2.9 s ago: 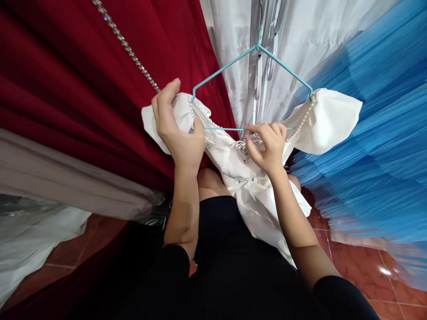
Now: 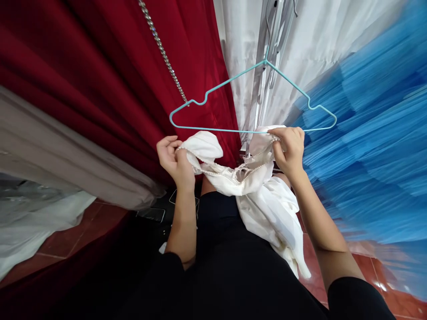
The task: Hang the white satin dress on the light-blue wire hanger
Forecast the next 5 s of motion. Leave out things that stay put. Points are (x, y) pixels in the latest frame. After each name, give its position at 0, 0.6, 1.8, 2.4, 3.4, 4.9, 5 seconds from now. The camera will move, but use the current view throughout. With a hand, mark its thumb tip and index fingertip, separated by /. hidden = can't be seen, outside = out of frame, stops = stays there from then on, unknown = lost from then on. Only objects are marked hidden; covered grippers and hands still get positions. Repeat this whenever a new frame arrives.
white satin dress: (260, 188) (261, 193) (271, 170) (263, 169) (263, 190) (268, 179) (269, 179)
left hand: (181, 146)/(175, 138) (192, 88)/(186, 79) (259, 135)/(271, 135) (252, 130)/(263, 133) (258, 142)/(267, 140) (249, 131)/(253, 133) (248, 132)/(253, 133)
right hand: (276, 141)/(266, 134) (279, 141)/(269, 136) (342, 111)/(351, 109) (342, 117)/(348, 115) (263, 138)/(258, 132) (289, 125)/(291, 115) (292, 122)/(301, 107)

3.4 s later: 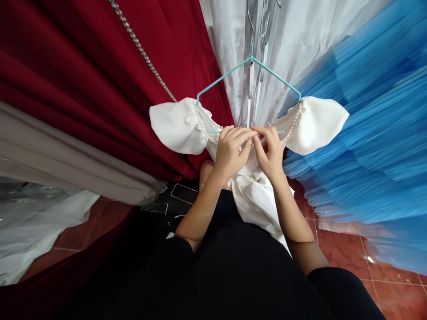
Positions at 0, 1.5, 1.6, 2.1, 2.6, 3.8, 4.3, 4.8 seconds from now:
light-blue wire hanger: (250, 101) (244, 96) (244, 95) (247, 96) (252, 96) (257, 97) stops
white satin dress: (255, 182) (260, 171) (261, 172) (261, 178) (261, 179) (251, 175) (251, 170) (254, 172)
left hand: (249, 138)/(258, 135) (241, 127)/(245, 128) (240, 127)/(245, 128) (241, 128)/(247, 130) (247, 125)/(252, 127) (170, 127)/(168, 116) (213, 105)/(212, 93) (251, 127)/(261, 127)
right hand: (253, 134)/(249, 128) (278, 120)/(280, 110) (281, 116)/(290, 101) (337, 108)/(335, 104) (274, 138)/(273, 129) (269, 127)/(260, 123) (267, 126)/(260, 127) (269, 133)/(263, 125)

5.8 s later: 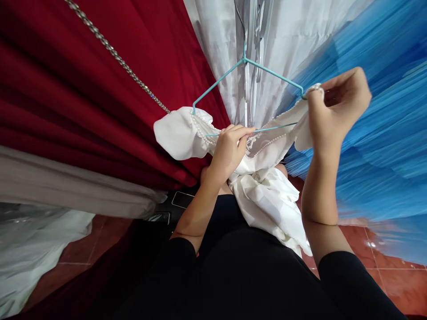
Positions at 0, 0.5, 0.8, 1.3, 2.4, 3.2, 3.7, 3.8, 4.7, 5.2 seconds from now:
white satin dress: (260, 178) (256, 182) (256, 181) (252, 180) (265, 184) (260, 181) (251, 184) (250, 184) (257, 179) (261, 175)
left hand: (245, 135)/(259, 133) (246, 134)/(255, 135) (215, 122)/(220, 114) (153, 116)/(155, 117) (230, 134)/(239, 132) (231, 140)/(235, 140) (156, 122)/(153, 124) (161, 104)/(156, 106) (241, 136)/(252, 135) (238, 136)/(249, 135)
right hand: (318, 87)/(324, 95) (249, 141)/(248, 125) (255, 139)/(249, 130) (256, 134)/(251, 132) (317, 96)/(310, 92) (265, 134)/(256, 130) (267, 132)/(258, 131) (267, 134)/(258, 131) (323, 125)/(330, 122) (349, 106)/(357, 99)

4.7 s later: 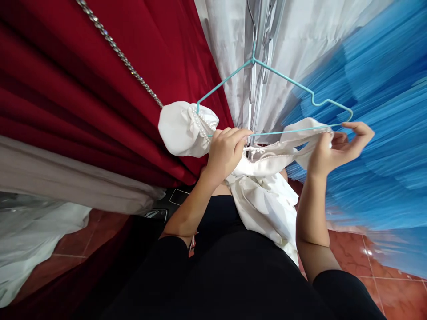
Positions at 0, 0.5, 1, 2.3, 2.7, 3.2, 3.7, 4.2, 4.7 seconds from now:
light-blue wire hanger: (256, 102) (251, 103) (251, 103) (254, 103) (254, 103) (255, 106) (251, 109) (244, 108) (245, 104)
white satin dress: (257, 182) (262, 178) (263, 177) (250, 182) (254, 189) (253, 195) (250, 191) (254, 202) (261, 194)
left hand: (242, 138)/(254, 137) (239, 137)/(251, 137) (240, 138)/(251, 136) (190, 117)/(193, 100) (191, 116)/(190, 106) (189, 120)/(198, 111) (134, 121)/(140, 116) (233, 157)/(239, 152) (231, 141)/(242, 139)
right hand: (327, 130)/(334, 127) (354, 112)/(363, 106) (350, 98)/(354, 98) (252, 139)/(243, 134) (254, 141)/(246, 135) (256, 143)/(248, 141) (255, 146)/(243, 142) (251, 146)/(239, 143) (296, 116)/(297, 103)

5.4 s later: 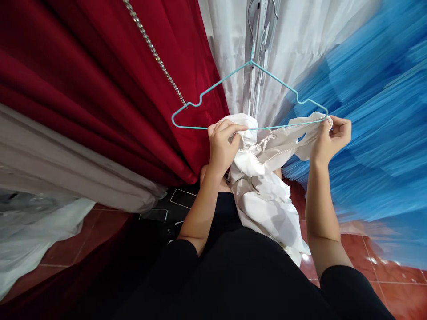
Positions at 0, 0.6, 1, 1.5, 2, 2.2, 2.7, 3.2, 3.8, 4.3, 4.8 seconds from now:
light-blue wire hanger: (250, 100) (255, 102) (258, 101) (256, 100) (258, 102) (254, 102) (250, 101) (250, 102) (255, 101) (249, 102) (249, 101)
white satin dress: (262, 180) (259, 189) (253, 189) (249, 187) (253, 187) (254, 184) (259, 179) (255, 181) (249, 180) (253, 182) (258, 181)
left hand: (234, 133)/(246, 132) (239, 135)/(251, 133) (198, 145)/(199, 140) (191, 98)/(181, 92) (248, 133)/(258, 134) (239, 132)/(251, 133) (237, 134)/(249, 132) (237, 133)/(247, 132) (184, 103)/(185, 99) (207, 144)/(204, 145) (238, 136)/(246, 131)
right hand: (326, 117)/(325, 122) (259, 131)/(253, 131) (262, 127)/(257, 131) (262, 131)/(255, 134) (263, 133)/(257, 133) (299, 129)/(296, 130) (323, 96)/(333, 101) (255, 129)/(253, 126) (253, 139)/(247, 129) (251, 140)/(243, 127) (275, 130)/(277, 114)

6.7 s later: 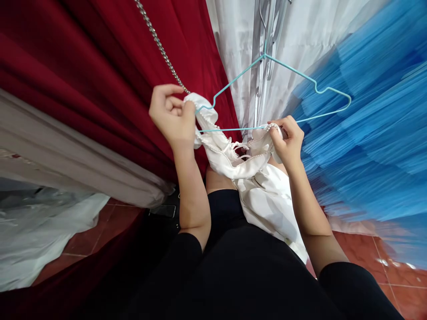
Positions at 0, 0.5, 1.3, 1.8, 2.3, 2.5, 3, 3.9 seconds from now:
light-blue wire hanger: (265, 97) (264, 95) (265, 95) (264, 97) (260, 97) (256, 97) (258, 93) (254, 96)
white satin dress: (255, 182) (259, 178) (260, 177) (262, 175) (268, 174) (266, 176) (257, 175) (262, 181)
right hand: (271, 125)/(268, 128) (271, 127)/(268, 131) (270, 128)/(266, 131) (325, 123)/(330, 123) (341, 83)/(344, 98) (296, 85)/(297, 93) (256, 126)/(249, 119) (259, 133)/(247, 127)

